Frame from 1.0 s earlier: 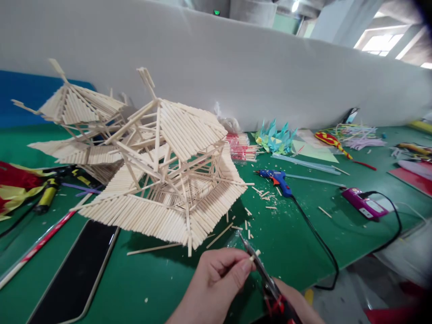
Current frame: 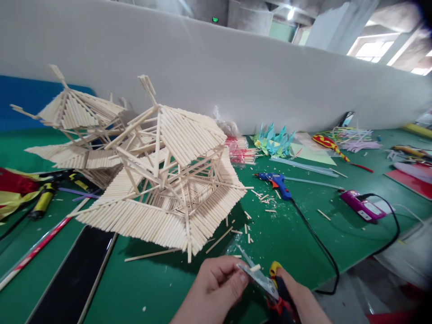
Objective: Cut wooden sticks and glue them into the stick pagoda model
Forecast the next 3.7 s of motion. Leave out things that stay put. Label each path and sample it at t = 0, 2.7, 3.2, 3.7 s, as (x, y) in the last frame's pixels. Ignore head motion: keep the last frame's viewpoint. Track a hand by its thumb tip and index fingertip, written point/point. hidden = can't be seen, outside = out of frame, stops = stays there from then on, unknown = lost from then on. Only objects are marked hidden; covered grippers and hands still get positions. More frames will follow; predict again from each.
scissors with red and yellow handles: (276, 296) hidden hidden (308, 258)
short wooden stick: (252, 269) (246, 255) (248, 254) (240, 247)
left hand: (250, 275)/(256, 286) (238, 269)/(243, 270) (240, 267)/(247, 271) (236, 243)/(242, 263)

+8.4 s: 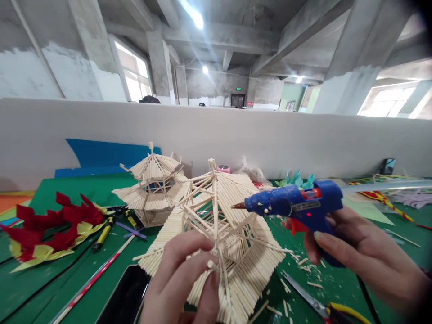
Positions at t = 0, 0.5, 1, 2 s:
blue hot glue gun: (302, 206) (288, 207) (282, 205) (280, 204)
short wooden stick: (212, 265) (220, 264) (223, 263) (223, 262)
left hand: (202, 272)/(218, 269) (207, 266)/(221, 266) (208, 265)/(223, 264) (209, 263)/(223, 265)
right hand: (315, 235)/(305, 219) (294, 239)/(288, 199) (291, 239)/(283, 204) (291, 235)/(288, 196)

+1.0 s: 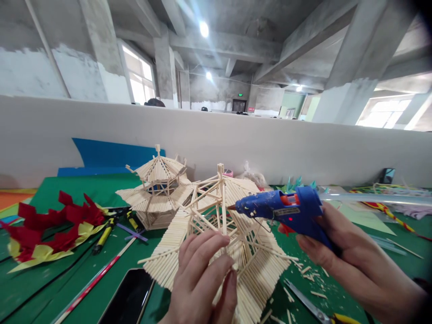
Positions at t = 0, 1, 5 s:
blue hot glue gun: (292, 211) (290, 210) (323, 249)
left hand: (220, 269)/(235, 268) (220, 267)/(235, 269) (236, 225)/(234, 238)
right hand: (301, 246)/(292, 210) (301, 241)/(297, 202) (311, 235)/(305, 218)

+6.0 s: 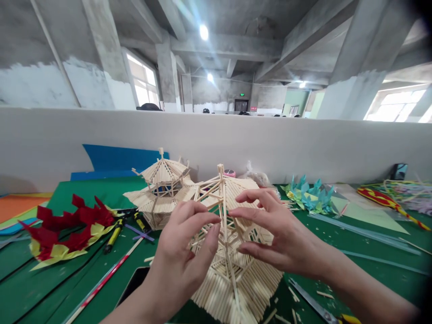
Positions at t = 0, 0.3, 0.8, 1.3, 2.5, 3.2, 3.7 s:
left hand: (215, 228)/(222, 224) (214, 241)/(228, 229) (219, 239)/(236, 226) (222, 240)/(237, 227) (221, 236)/(237, 226) (219, 237)/(235, 226) (221, 236)/(238, 223)
right hand: (243, 249)/(230, 218) (239, 244)/(226, 215) (239, 240)/(225, 213) (241, 241)/(227, 206) (242, 240)/(236, 204) stops

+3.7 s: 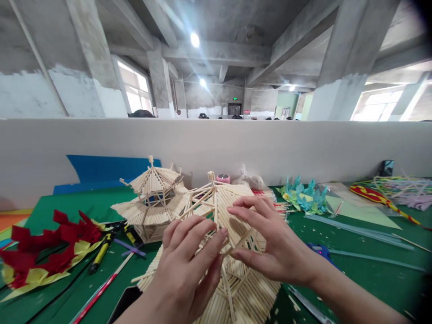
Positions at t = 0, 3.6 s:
left hand: (213, 250)/(230, 235) outside
right hand: (235, 255)/(228, 214) (317, 319)/outside

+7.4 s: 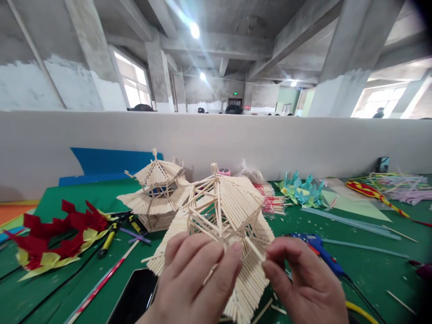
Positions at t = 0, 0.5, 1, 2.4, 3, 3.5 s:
short wooden stick: (254, 249) (240, 264) (234, 256) (229, 231) stops
left hand: (230, 265)/(238, 252) (216, 279)/(235, 254) (208, 267)/(226, 248) (212, 238)/(228, 224) (212, 239)/(227, 225) (212, 236)/(228, 220)
right hand: (267, 263)/(267, 259) (245, 263)/(242, 271) (235, 260)/(234, 271) (229, 233)/(232, 250) stops

